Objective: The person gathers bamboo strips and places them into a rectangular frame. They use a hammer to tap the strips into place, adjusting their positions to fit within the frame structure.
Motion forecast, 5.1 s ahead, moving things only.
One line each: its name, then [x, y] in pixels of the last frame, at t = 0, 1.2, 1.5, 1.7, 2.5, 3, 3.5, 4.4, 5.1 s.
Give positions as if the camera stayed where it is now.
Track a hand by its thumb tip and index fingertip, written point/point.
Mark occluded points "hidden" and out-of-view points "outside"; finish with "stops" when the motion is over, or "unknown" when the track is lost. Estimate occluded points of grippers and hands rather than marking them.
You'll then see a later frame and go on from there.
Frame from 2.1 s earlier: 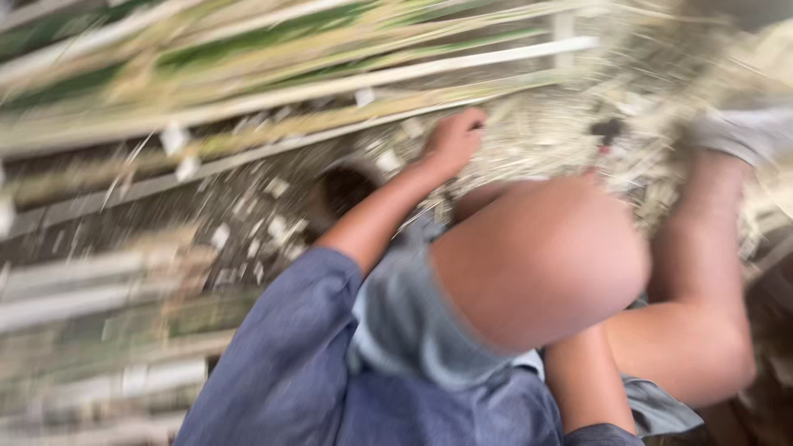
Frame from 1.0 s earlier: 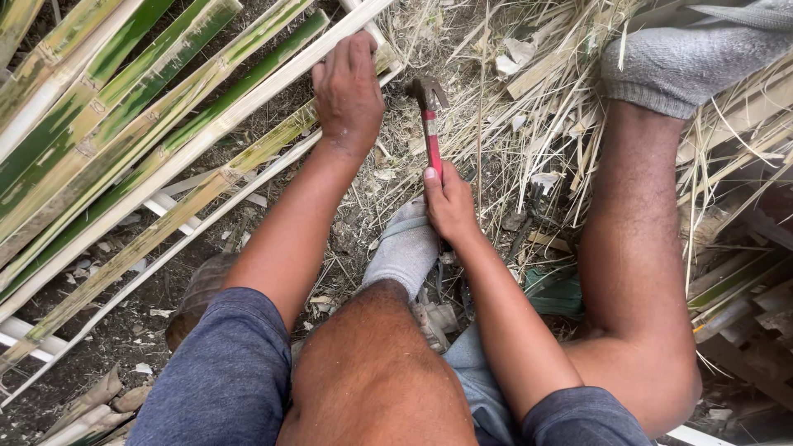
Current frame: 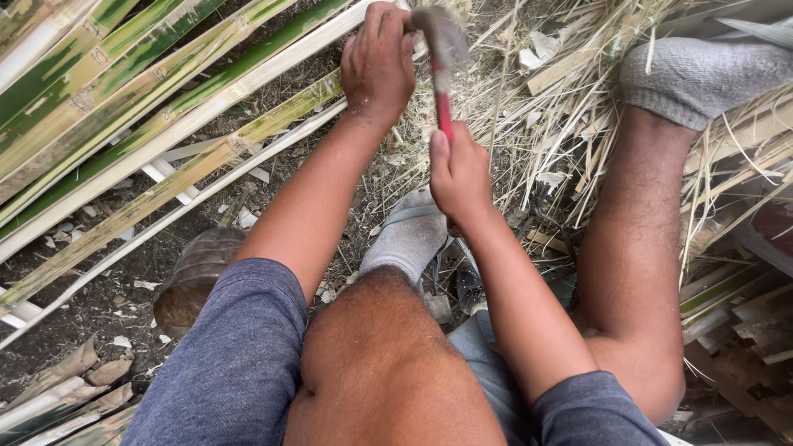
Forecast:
red-handled claw hammer: [442, 93] [437, 95] [471, 113] [474, 91] [466, 126] [377, 147] stops
mottled yellow bamboo strip: [235, 145] [230, 149] [222, 150] [223, 150] [172, 181] [99, 218] [221, 175] [204, 186] [204, 186]
narrow green bamboo strip with white underside: [198, 118] [151, 149] stops
left hand: [415, 22]/[416, 7] [400, 50]/[378, 40] [404, 48]/[381, 32] [405, 46]/[382, 28] [316, 119]/[312, 66] [202, 165]/[174, 131] [234, 188]/[220, 162] outside outside
right hand: [441, 136]/[442, 142] [442, 135]/[441, 141] [454, 142]/[450, 135] [456, 132]/[448, 137] [474, 113]/[495, 116] [406, 135]/[411, 117] [325, 55]/[312, 36] outside outside

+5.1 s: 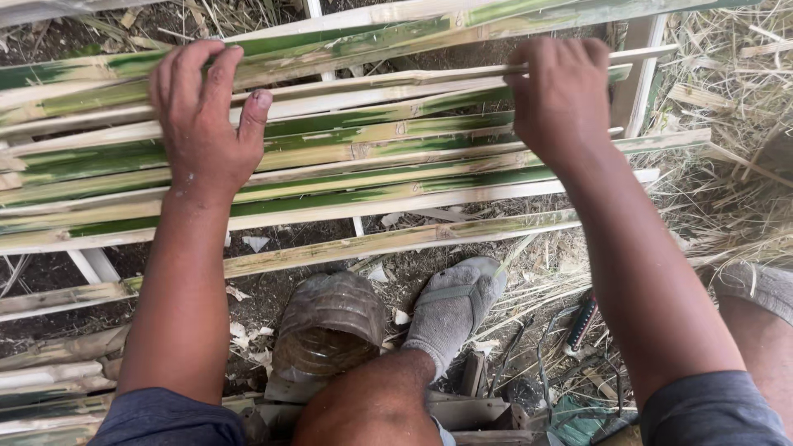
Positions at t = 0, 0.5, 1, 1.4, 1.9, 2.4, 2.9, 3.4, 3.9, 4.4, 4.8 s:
pale mottled bamboo strip: [347, 84] [363, 210] [364, 209] [364, 211] [357, 219] [370, 213] [368, 216] [356, 222] stops
tan bamboo strip: [347, 168] [347, 168] [347, 168] [347, 168] [347, 168] [347, 168] [347, 168] [365, 157] [373, 141] [378, 205] [360, 208]
long yellow-green bamboo strip: [351, 181] [351, 181] [351, 181] [351, 181] [351, 181] [351, 181] [351, 181] [365, 174] [362, 172] [355, 164] [355, 164]
left hand: [256, 98]/[231, 66] [328, 234]/[315, 203] [307, 236]/[305, 219] [310, 230]/[302, 210] [319, 230]/[320, 212] [333, 232]/[334, 212] [326, 235]/[318, 213] [319, 190]/[321, 171] [302, 158]/[298, 156] [348, 218]/[354, 197] [304, 233]/[296, 210]
right hand: [525, 71]/[525, 59] [557, 201]/[571, 189] [589, 200]/[620, 183] [617, 184]/[619, 177] [627, 184]/[626, 178] [627, 186]/[628, 184] [612, 189]/[611, 184] [678, 124]/[701, 113] [681, 129]/[702, 109] [701, 172]/[696, 154] [629, 177]/[632, 168]

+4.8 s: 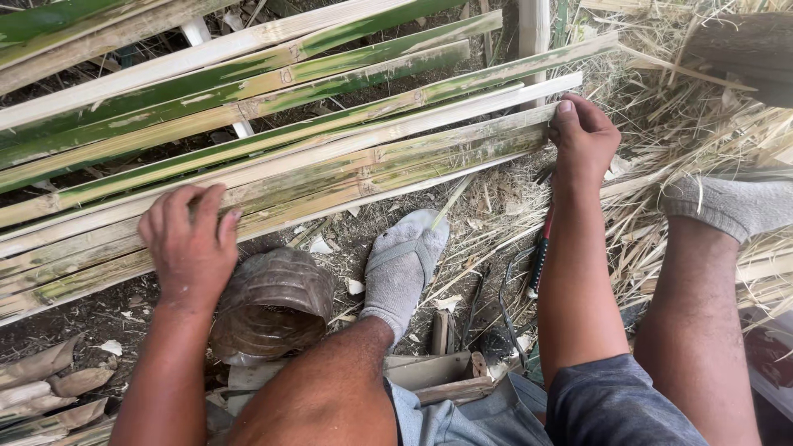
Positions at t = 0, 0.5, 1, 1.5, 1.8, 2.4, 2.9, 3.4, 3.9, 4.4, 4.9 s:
tan bamboo strip: [285, 177] [267, 154] [280, 156] [280, 179] [272, 181] [252, 183] stops
narrow green bamboo strip with white underside: [285, 161] [266, 137] [272, 143] [272, 143] [272, 143] [268, 154] [265, 152] [241, 167] stops
dark green bamboo strip: [263, 143] [263, 143] [263, 143] [263, 143] [263, 143] [263, 143] [263, 143] [254, 142] [248, 156] stops
long yellow-green bamboo strip: [266, 139] [266, 139] [266, 139] [266, 139] [266, 139] [266, 139] [266, 139] [266, 139] [244, 133] [239, 136] [239, 136]
green and tan bamboo strip: [245, 87] [245, 87] [245, 87] [245, 87] [245, 87] [245, 87] [245, 87] [245, 87] [245, 87] [237, 98] [232, 103]
green bamboo strip with tan patches: [238, 66] [238, 66] [238, 66] [238, 66] [238, 66] [238, 66] [238, 66] [238, 66] [238, 66] [233, 82] [219, 51]
white-faced bamboo strip: [233, 46] [233, 46] [233, 46] [233, 46] [233, 46] [233, 46] [233, 46] [233, 46] [233, 46] [233, 46] [221, 78]
pale gray-green bamboo strip: hidden hidden hidden hidden hidden hidden hidden hidden [197, 8] [216, 5] [213, 13]
long dark green bamboo strip: hidden hidden hidden hidden hidden hidden hidden hidden [62, 14] outside outside
left hand: [233, 213]/[217, 189] [180, 193]/[172, 175] [167, 198]/[166, 188] [198, 211]/[176, 200] [198, 197]/[174, 185] [182, 180]/[177, 176] [175, 170]/[169, 161] [174, 179]/[163, 166] [171, 169]/[158, 156] [119, 67]/[90, 32] [118, 57]/[96, 29]
right hand: [564, 104]/[567, 94] [556, 65]/[592, 31] [565, 80]/[561, 87] [552, 94]/[556, 92] [543, 97]/[550, 84] [485, 93]/[487, 90] [478, 75]/[481, 68] [478, 84]/[483, 66] [446, 53]/[460, 48] [404, 9]/[411, 3] outside

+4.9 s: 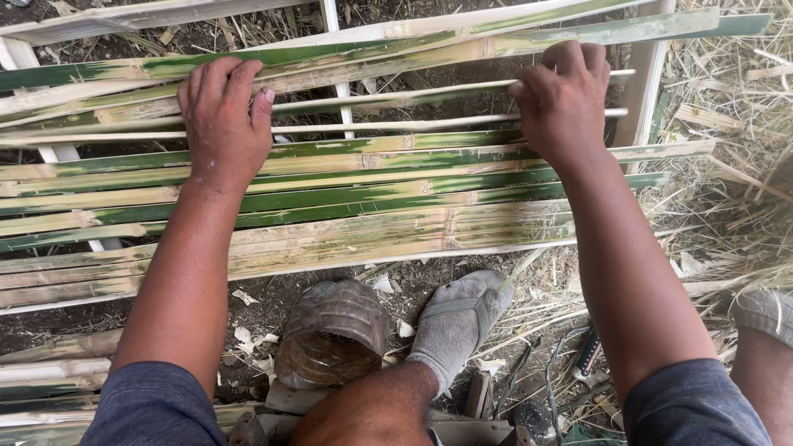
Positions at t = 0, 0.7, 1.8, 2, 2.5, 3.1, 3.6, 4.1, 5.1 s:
green bamboo strip with tan patches: [344, 103] [364, 99] stops
white-faced bamboo strip: [347, 35] [353, 33] [345, 101] [346, 111] [346, 111] [347, 110] [350, 68] [349, 54] [349, 74]
pale gray-green bamboo strip: [347, 72] [347, 80] [347, 80] [346, 81] [348, 87] [348, 86] [346, 85] [344, 85] [351, 101]
long dark green bamboo strip: [316, 55] [334, 57] [334, 57] [339, 62] [342, 50] stops
olive green bamboo strip: [347, 55] [351, 62] [342, 40] [339, 37] [339, 27] stops
left hand: [265, 96]/[257, 73] [270, 49]/[263, 46] [288, 69]/[279, 45] [294, 71]/[279, 38] [293, 46]/[277, 4] [289, 123]/[286, 102] [286, 59]/[283, 60] [296, 65]/[285, 63] [213, 142]/[183, 119]
right hand: [523, 85]/[524, 84] [538, 33]/[538, 27] [539, 79]/[549, 62] [535, 68]/[542, 41] [529, 73]/[548, 55] [549, 58]/[563, 44] [539, 72]/[539, 46] [524, 70]/[528, 54] [632, 89]/[660, 73]

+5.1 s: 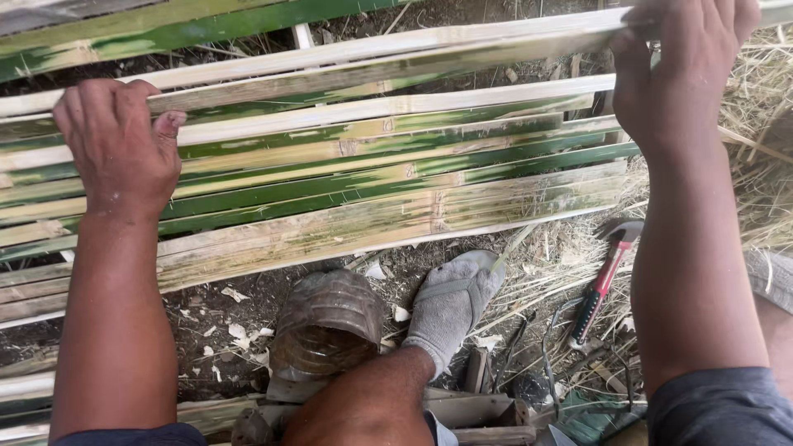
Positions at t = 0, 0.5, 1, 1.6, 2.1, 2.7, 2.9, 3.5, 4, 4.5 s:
narrow green bamboo strip with white underside: [335, 199] [335, 199] [335, 199] [335, 199] [335, 199] [352, 183] [345, 177] [337, 157] stops
dark green bamboo strip: [332, 185] [332, 185] [332, 185] [332, 185] [332, 185] [332, 185] [332, 185] [330, 143] stops
green and tan bamboo strip: [326, 133] [326, 133] [326, 133] [326, 133] [326, 133] [326, 133] [326, 133] [326, 133] [320, 91] [325, 85]
white-faced bamboo strip: [322, 116] [322, 116] [322, 116] [322, 116] [322, 116] [322, 116] [322, 116] [322, 116] [322, 116] [322, 64]
pale gray-green bamboo strip: [322, 79] [336, 192] [335, 162] [348, 188] [346, 195] stops
left hand: [178, 134]/[143, 111] [213, 222]/[180, 206] [199, 195]/[164, 180] [250, 222]/[227, 204] [247, 216]/[229, 209] [285, 187]/[269, 171] [282, 188]/[271, 166] [275, 165]/[261, 143] [250, 119]/[244, 102] [244, 122]/[240, 101]
right hand: [621, 48]/[649, 28] [508, 179]/[514, 156] [506, 152]/[511, 129] [605, 146]/[619, 130] [620, 149]/[625, 138] [539, 142]/[546, 118] [523, 142]/[532, 122] [537, 116]/[544, 91] [540, 48]/[567, 55] [612, 35]/[627, 16]

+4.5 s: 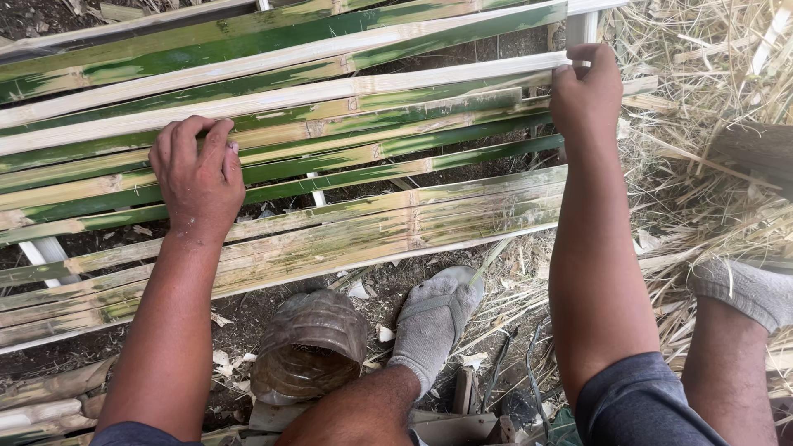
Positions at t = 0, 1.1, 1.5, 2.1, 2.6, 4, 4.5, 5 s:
narrow green bamboo strip with white underside: [316, 183] [316, 183] [316, 183] [316, 183] [316, 180] hidden [309, 161] [309, 161]
long yellow-green bamboo strip: [306, 146] [306, 146] [306, 146] [306, 146] [306, 146] [315, 176] [318, 187] [316, 185]
green and tan bamboo strip: [301, 113] [322, 204] stops
left hand: [229, 150]/[226, 131] [263, 223]/[257, 205] [253, 223]/[248, 210] [242, 220]/[236, 214] [222, 204]/[218, 189] [182, 203]/[181, 187] [175, 225]/[170, 209] [194, 212]/[184, 189]
right hand: [564, 67]/[575, 51] [597, 147]/[599, 141] [584, 155]/[586, 153] [589, 153]/[591, 150] [609, 110]/[621, 97] [610, 124]/[613, 124] [599, 132]/[598, 134] [596, 142]/[594, 142]

